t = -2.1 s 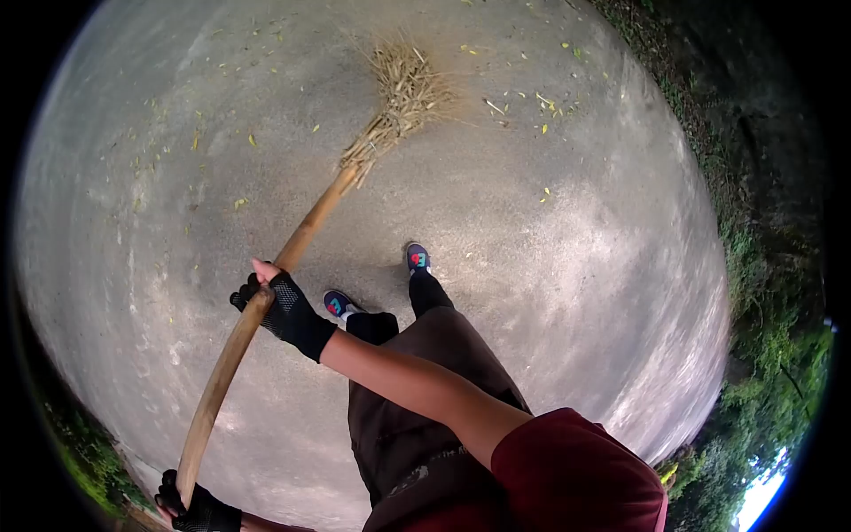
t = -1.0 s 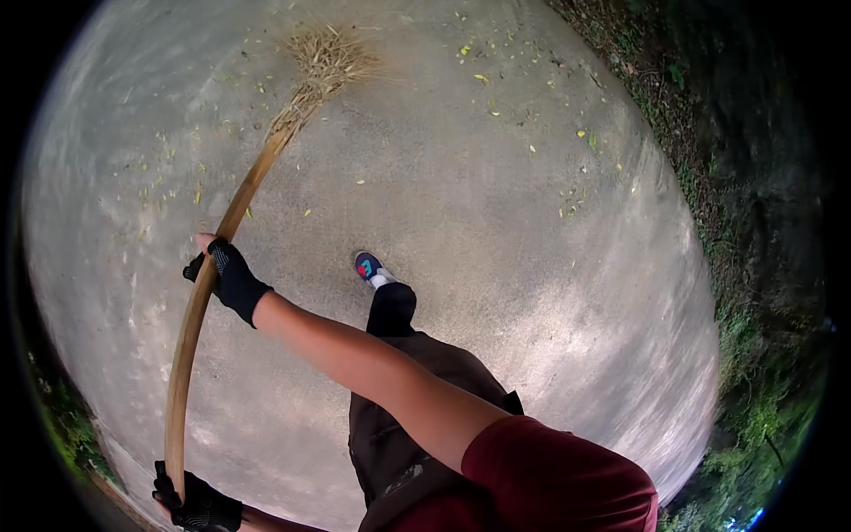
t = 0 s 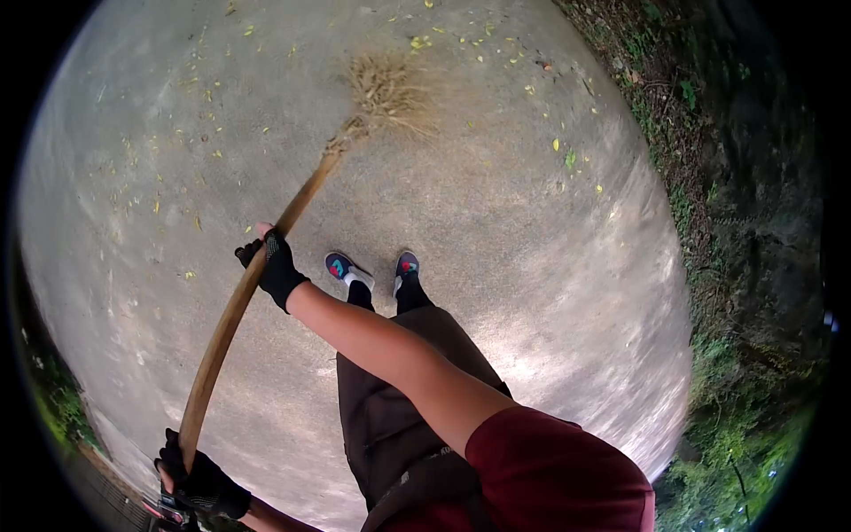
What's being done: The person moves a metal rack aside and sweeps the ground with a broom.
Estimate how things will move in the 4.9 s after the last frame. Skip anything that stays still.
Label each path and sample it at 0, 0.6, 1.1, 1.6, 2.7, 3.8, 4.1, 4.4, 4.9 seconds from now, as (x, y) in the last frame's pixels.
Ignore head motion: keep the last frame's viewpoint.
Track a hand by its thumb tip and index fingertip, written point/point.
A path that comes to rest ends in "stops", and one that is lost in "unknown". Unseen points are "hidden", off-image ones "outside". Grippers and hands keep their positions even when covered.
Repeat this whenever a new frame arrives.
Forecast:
straw broom with wooden handle: (306, 194) (529, 262) (567, 204) hidden outside outside outside outside outside
left hand: (163, 454)/(175, 451) (294, 269)/(291, 290) (474, 174)/(467, 193) unknown
right hand: (263, 227)/(266, 245) (491, 252)/(482, 264) (515, 215)/(510, 221) unknown

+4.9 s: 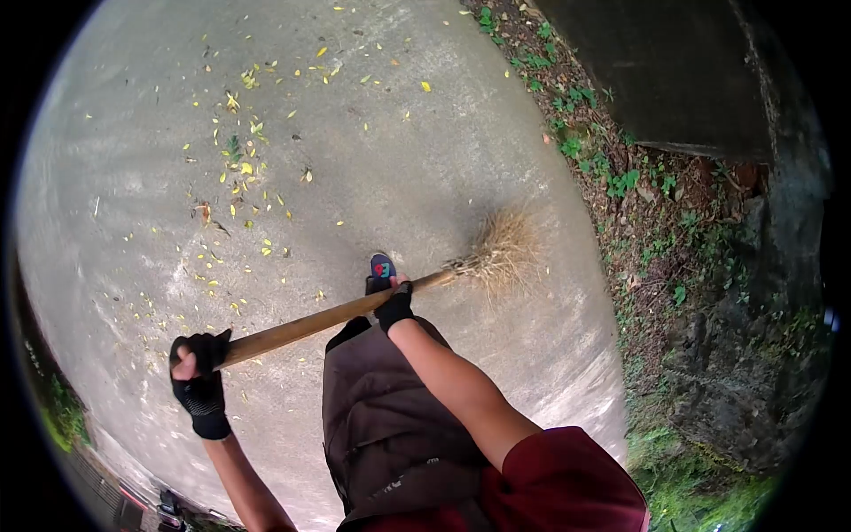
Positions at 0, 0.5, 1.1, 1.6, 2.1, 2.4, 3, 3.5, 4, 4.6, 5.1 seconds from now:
straw broom with wooden handle: (423, 283) (123, 131) (244, 6) hidden (421, 44) outside outside outside (256, 14) (246, 96) (136, 70)
right hand: (400, 275)/(391, 284) (105, 175)/(109, 190) (327, 44)/(316, 50) outside (478, 33)/(482, 39) outside outside outside (259, 26)/(256, 37) (285, 71)/(279, 72) (170, 56)/(167, 67)

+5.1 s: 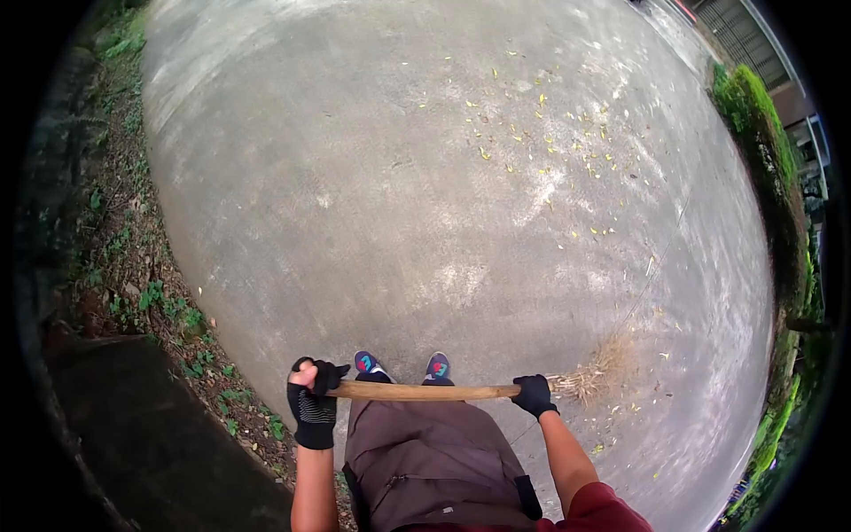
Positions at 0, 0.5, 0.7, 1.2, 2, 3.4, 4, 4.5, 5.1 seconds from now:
straw broom with wooden handle: (508, 391) (298, 169) (380, 169) (504, 149) (609, 147) (654, 95) (567, 38) (701, 131) (644, 31)
left hand: (308, 366)/(309, 383) (180, 360)/(182, 355) (178, 288)/(184, 299) (336, 97)/(335, 108) (565, 97)/(562, 102) (635, 39)/(632, 39) (536, 11)/(542, 17) (693, 85)/(691, 84) outside
right hand: (513, 398)/(516, 388) (288, 224)/(282, 221) (342, 194)/(349, 193) (520, 208)/(520, 200) (595, 174)/(602, 178) (656, 145)/(658, 143) (567, 41)/(566, 37) (690, 166)/(695, 168) (626, 40)/(624, 35)

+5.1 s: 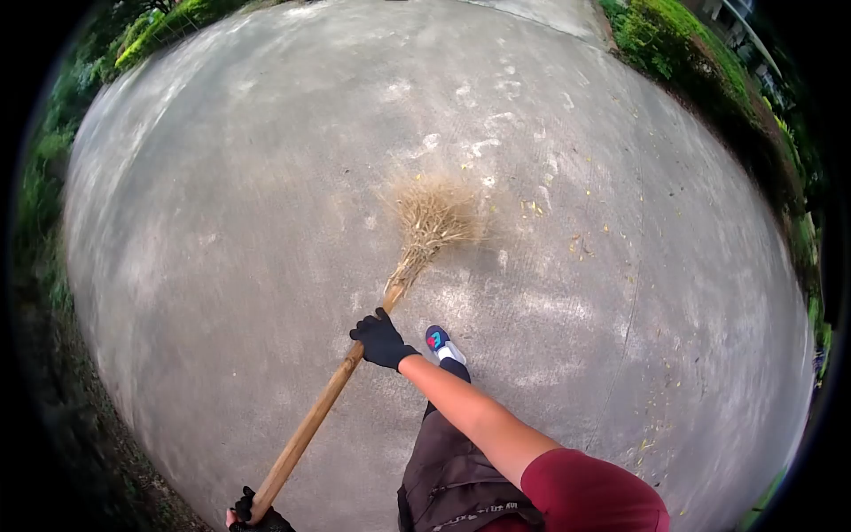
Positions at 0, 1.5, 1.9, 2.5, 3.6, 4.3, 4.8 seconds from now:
straw broom with wooden handle: (386, 307) (685, 233) (689, 202) (647, 163) (681, 141) (662, 85) (687, 101)
left hand: (229, 513)/(241, 518) (668, 194)/(666, 200) (635, 135)/(632, 144) (620, 140)/(627, 150) (671, 120)/(675, 126) (681, 63)/(684, 67) (670, 72)/(671, 72)
right hand: (367, 348)/(358, 340) (665, 260)/(671, 261) (671, 236)/(674, 231) (635, 182)/(636, 179) (668, 152)/(670, 151) (654, 101)/(651, 96) (684, 127)/(686, 126)

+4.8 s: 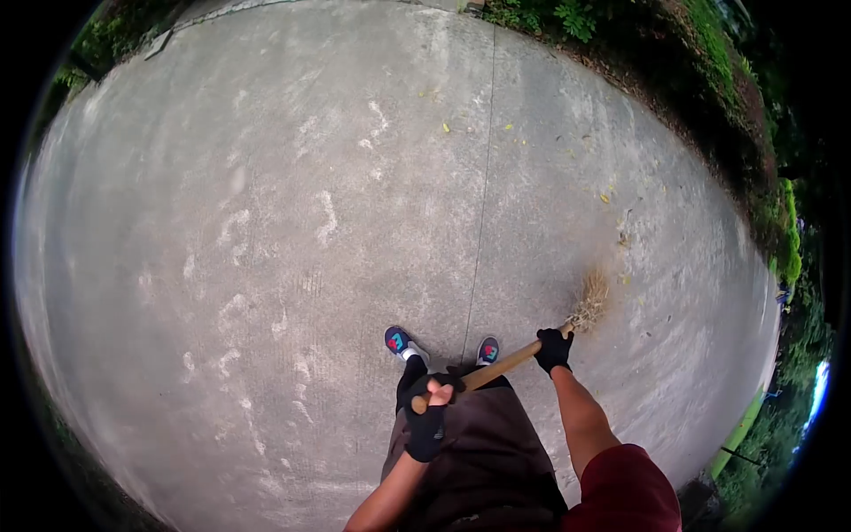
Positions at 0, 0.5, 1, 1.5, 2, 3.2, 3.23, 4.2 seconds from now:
straw broom with wooden handle: (535, 348) (460, 208) (624, 246) (667, 221) (569, 96) (678, 117) (688, 124) hidden
left hand: (430, 393)/(424, 406) (276, 494)/(292, 497) (584, 258)/(584, 271) (639, 173)/(637, 196) (572, 123)/(572, 140) (685, 100)/(687, 107) (688, 101)/(689, 107) unknown
right hand: (529, 344)/(536, 340) (436, 257)/(432, 250) (595, 261)/(603, 263) (632, 244)/(633, 234) (558, 111)/(560, 109) (661, 122)/(664, 122) (668, 130)/(671, 131) unknown

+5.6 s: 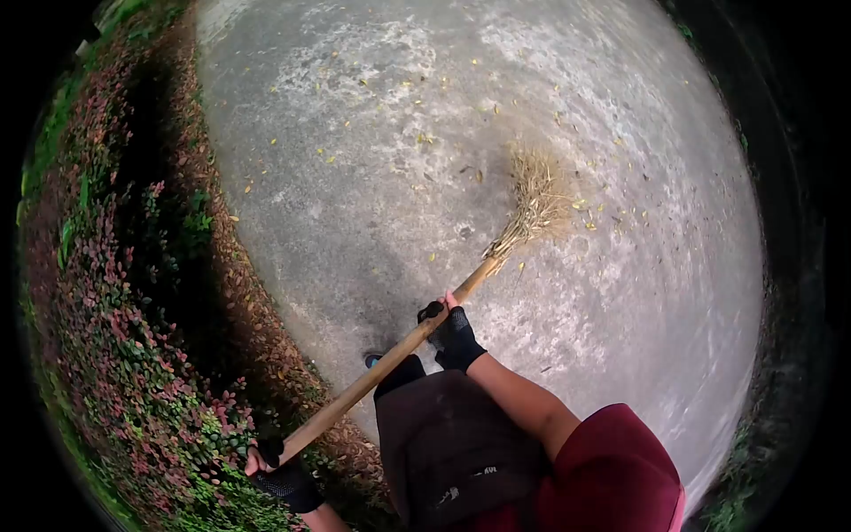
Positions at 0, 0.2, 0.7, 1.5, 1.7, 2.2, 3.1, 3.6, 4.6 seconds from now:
straw broom with wooden handle: (461, 293) (489, 342) (234, 191) (494, 268) (499, 144) (544, 89) (589, 35) (646, 112) (694, 109)
left hand: (250, 459)/(264, 467) (345, 338)/(339, 353) (31, 271)/(37, 288) (416, 159)/(405, 173) (367, 19)/(357, 29) unknown
right hand: (450, 292)/(439, 306) (516, 337)/(502, 346) (224, 195)/(219, 208) (508, 300)/(496, 299) (471, 184)/(459, 185) unknown

